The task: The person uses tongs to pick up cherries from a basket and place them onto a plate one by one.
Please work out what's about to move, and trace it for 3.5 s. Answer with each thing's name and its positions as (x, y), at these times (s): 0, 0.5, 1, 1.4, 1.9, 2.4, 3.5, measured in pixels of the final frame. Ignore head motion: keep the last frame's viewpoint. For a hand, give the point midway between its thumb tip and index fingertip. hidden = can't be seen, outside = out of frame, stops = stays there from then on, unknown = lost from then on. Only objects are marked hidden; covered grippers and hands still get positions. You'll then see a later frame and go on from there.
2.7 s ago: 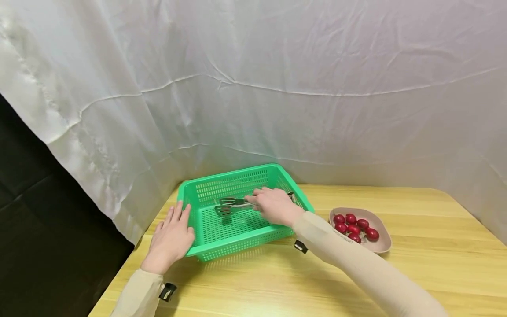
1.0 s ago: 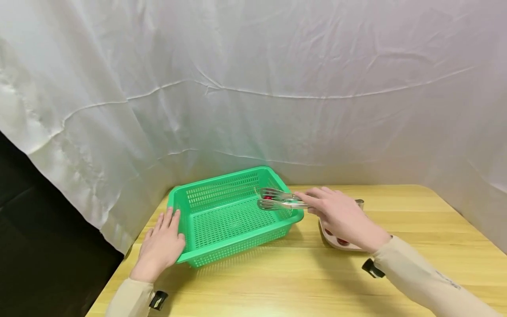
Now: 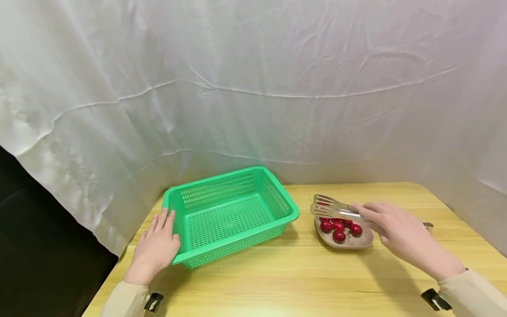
metal tongs: (360, 215) (369, 233) (371, 236) (375, 237) (385, 232) (407, 229) hidden
red cherry: (321, 206) (328, 227) (329, 234) stops
right hand: (361, 216) (367, 233) (369, 236) (372, 234) (379, 227) (400, 225) unknown

